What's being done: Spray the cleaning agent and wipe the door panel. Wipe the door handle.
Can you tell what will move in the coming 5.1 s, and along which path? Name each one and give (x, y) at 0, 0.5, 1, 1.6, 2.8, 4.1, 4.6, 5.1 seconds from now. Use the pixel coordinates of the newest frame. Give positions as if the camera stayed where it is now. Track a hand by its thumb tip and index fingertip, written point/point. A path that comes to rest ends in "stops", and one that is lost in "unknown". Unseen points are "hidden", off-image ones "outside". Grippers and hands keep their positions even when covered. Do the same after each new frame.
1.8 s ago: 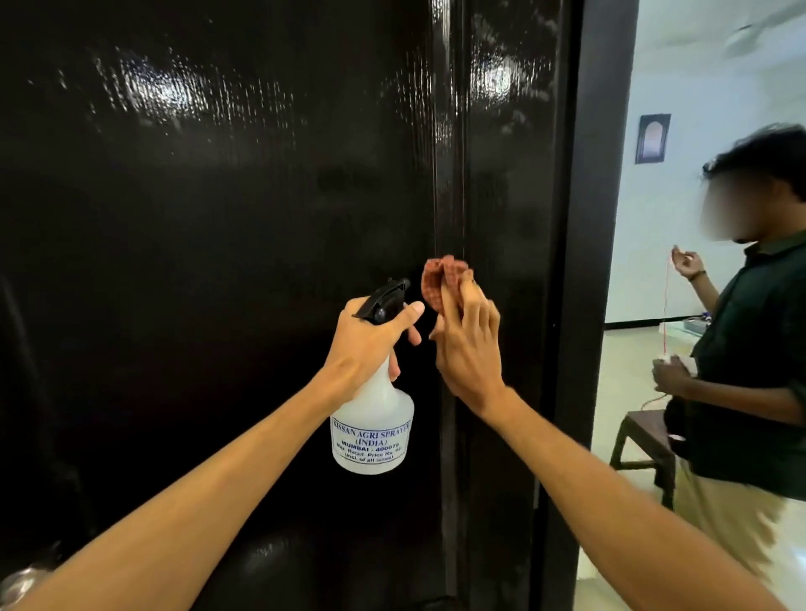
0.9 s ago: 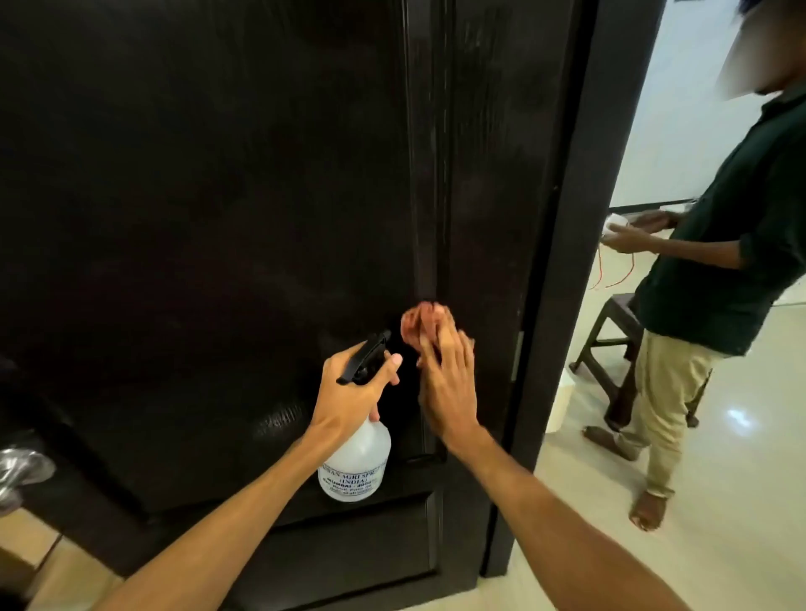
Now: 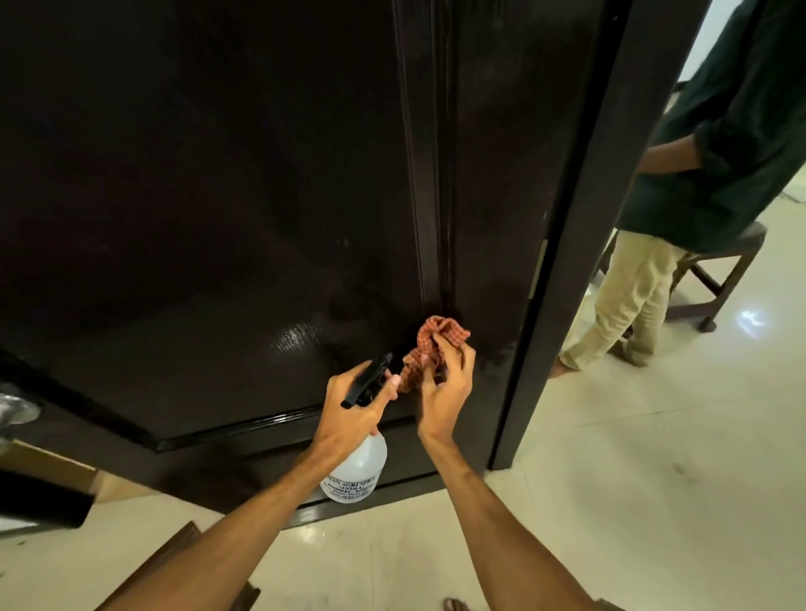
white spray bottle with black trigger: (356, 451) (357, 465) (387, 456) (412, 444) (279, 519) (67, 594) (18, 610) (38, 586)
red checkered cloth: (435, 343) (440, 381) (484, 349) (509, 379) (346, 369) (104, 452) (125, 454) (48, 405)
left hand: (396, 378)/(392, 384) (395, 396)/(393, 402) (424, 388)/(421, 394) (448, 383)/(444, 389) (289, 435)/(287, 436) (66, 507)/(69, 505) (16, 520)/(19, 519) (30, 493)/(41, 499)
right hand: (433, 368)/(438, 344) (437, 398)/(444, 377) (481, 355)/(495, 344) (510, 378)/(527, 365) (354, 390)/(342, 376) (114, 462)/(108, 454) (138, 471)/(123, 461) (85, 416)/(69, 400)

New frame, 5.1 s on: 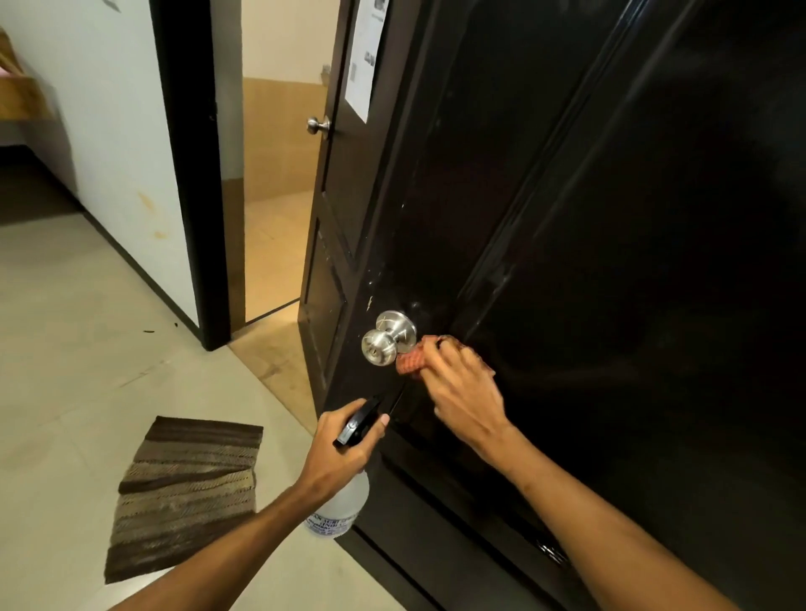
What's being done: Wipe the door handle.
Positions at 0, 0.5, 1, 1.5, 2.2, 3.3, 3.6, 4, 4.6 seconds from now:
white spray bottle with black trigger: (343, 491) (370, 491) (392, 482) (392, 478) (330, 460) (311, 463) (314, 464) (316, 460) (304, 447)
red checkered cloth: (426, 357) (493, 276) (508, 245) (467, 307) (408, 316) (417, 375) (381, 357) (403, 359) (416, 353)
left hand: (385, 416)/(381, 424) (417, 408)/(412, 422) (441, 394)/(433, 412) (440, 388)/(433, 397) (369, 375)/(366, 388) (355, 382)/(352, 383) (356, 384)/(354, 385) (358, 379)/(355, 386) (351, 371)/(349, 374)
right hand: (445, 391)/(434, 363) (500, 321)/(487, 297) (516, 294)/(504, 263) (490, 342)/(478, 315) (433, 355)/(415, 329) (416, 376)/(427, 352) (387, 392)/(372, 369) (407, 369)/(405, 338) (421, 360)/(425, 334)

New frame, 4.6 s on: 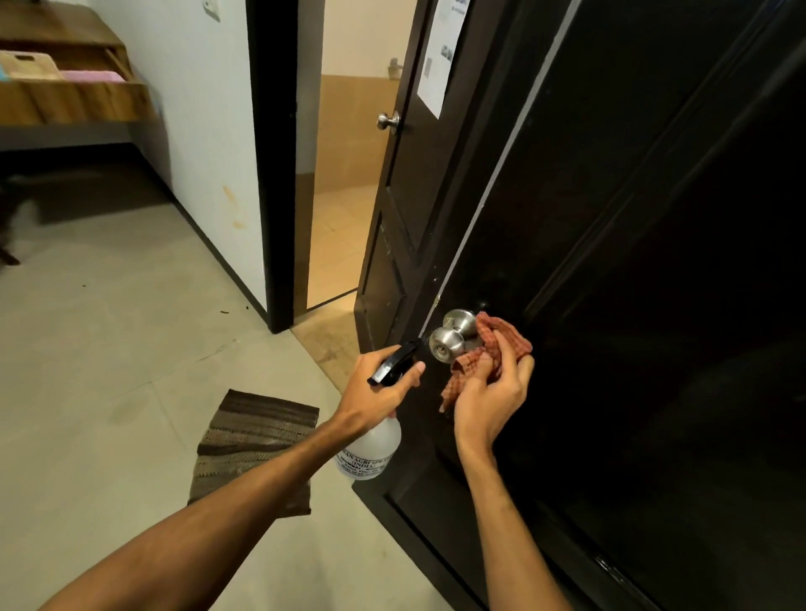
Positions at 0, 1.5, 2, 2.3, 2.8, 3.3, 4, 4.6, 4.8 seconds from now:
white spray bottle with black trigger: (374, 431) (321, 343) (311, 333) (308, 332) (323, 349) (323, 355) (327, 356) (310, 349) (319, 350)
red checkered cloth: (485, 353) (397, 358) (413, 338) (422, 326) (437, 306) (425, 365) (463, 339) (454, 356) (447, 303)
left hand: (421, 364)/(419, 367) (385, 304)/(381, 300) (374, 296)/(371, 303) (372, 298)/(371, 301) (388, 313)/(385, 315) (387, 315)/(384, 318) (388, 312)/(387, 312) (370, 306)/(369, 308) (380, 307)/(378, 310)
right hand: (490, 360)/(495, 335) (408, 351)/(428, 343) unknown

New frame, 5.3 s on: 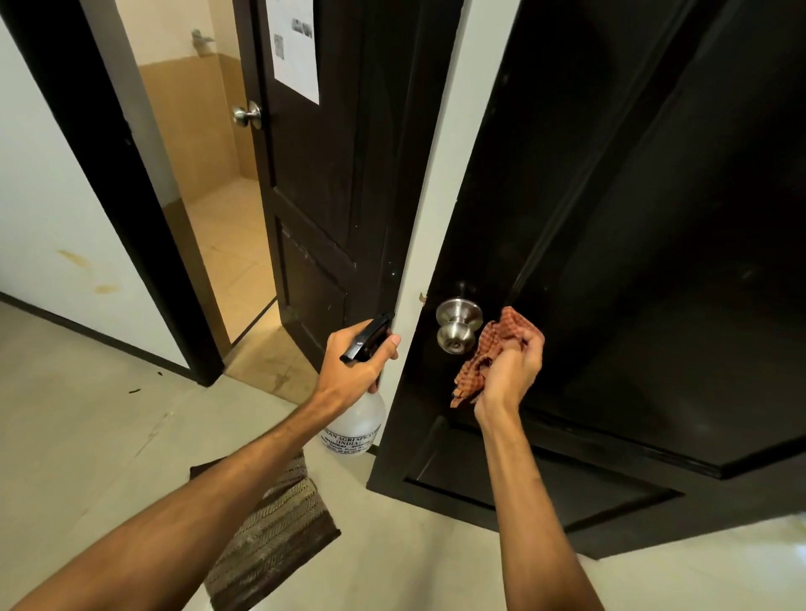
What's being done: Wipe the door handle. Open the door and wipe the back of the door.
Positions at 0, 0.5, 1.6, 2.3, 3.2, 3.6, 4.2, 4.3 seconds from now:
white spray bottle with black trigger: (358, 407) (346, 422) (318, 576) outside outside outside outside outside
red checkered cloth: (494, 348) (459, 358) outside outside hidden hidden hidden hidden
dark paneled door with silver knob: (667, 271) (662, 287) (760, 446) outside outside outside stops
left hand: (395, 336)/(393, 341) (389, 352)/(389, 354) (398, 502)/(393, 504) outside outside outside outside outside
right hand: (508, 337)/(511, 318) (445, 324)/(470, 330) outside outside unknown

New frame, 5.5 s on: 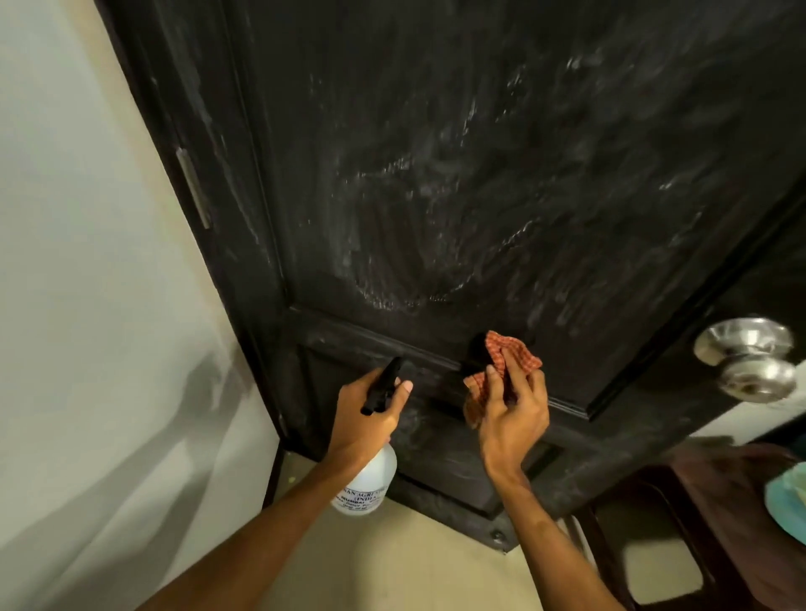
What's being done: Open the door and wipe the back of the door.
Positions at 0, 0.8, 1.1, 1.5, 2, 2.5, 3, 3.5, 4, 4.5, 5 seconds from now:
white spray bottle with black trigger: (368, 464) (347, 457) (373, 457) (394, 451) (434, 465) (472, 481) (405, 450) (312, 423) (267, 415) (259, 435) (272, 457)
red checkered cloth: (500, 365) (454, 363) (444, 380) (484, 384) (580, 427) (605, 440) (491, 388) (358, 338) (292, 311) (274, 341) (288, 363)
left hand: (405, 383)/(399, 395) (366, 403)/(366, 415) (398, 412)/(396, 421) (424, 409)/(422, 414) (468, 425)/(463, 434) (513, 444)/(508, 451) (426, 404)/(424, 413) (325, 373)/(324, 380) (268, 367)/(270, 372) (259, 388)/(261, 394) (273, 411)/(276, 418)
right hand: (492, 369)/(507, 350) (448, 391)/(445, 362) (447, 410)/(433, 378) (477, 411)/(471, 383) (553, 434)/(573, 418) (573, 439)/(606, 431) (479, 406)/(478, 378) (361, 370)/(347, 345) (291, 337)/(273, 311) (275, 367)/(253, 348) (293, 387)/(278, 368)

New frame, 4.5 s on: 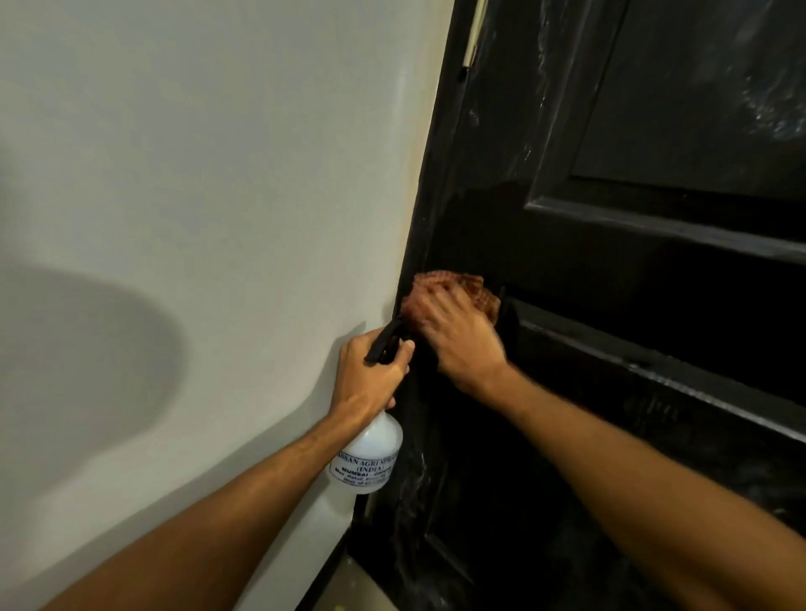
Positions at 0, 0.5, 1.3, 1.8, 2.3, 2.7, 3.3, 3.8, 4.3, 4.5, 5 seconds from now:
white spray bottle with black trigger: (370, 431) (359, 507) (330, 581) outside outside outside outside outside outside outside outside
red checkered cloth: (450, 294) (450, 346) (409, 417) (394, 505) (402, 542) (391, 578) (419, 538) outside outside outside outside
left hand: (408, 341)/(407, 352) (397, 416)/(396, 432) (377, 492)/(368, 508) (367, 522)/(365, 521) (367, 552)/(366, 551) (361, 559)/(359, 558) (379, 577)/(375, 581) outside outside outside outside
right hand: (433, 337)/(413, 298) (443, 389)/(426, 357) (399, 453)/(384, 420) (389, 537)/(373, 503) (394, 571)/(381, 541) outside/(379, 591) (412, 577)/(405, 546) outside outside outside outside

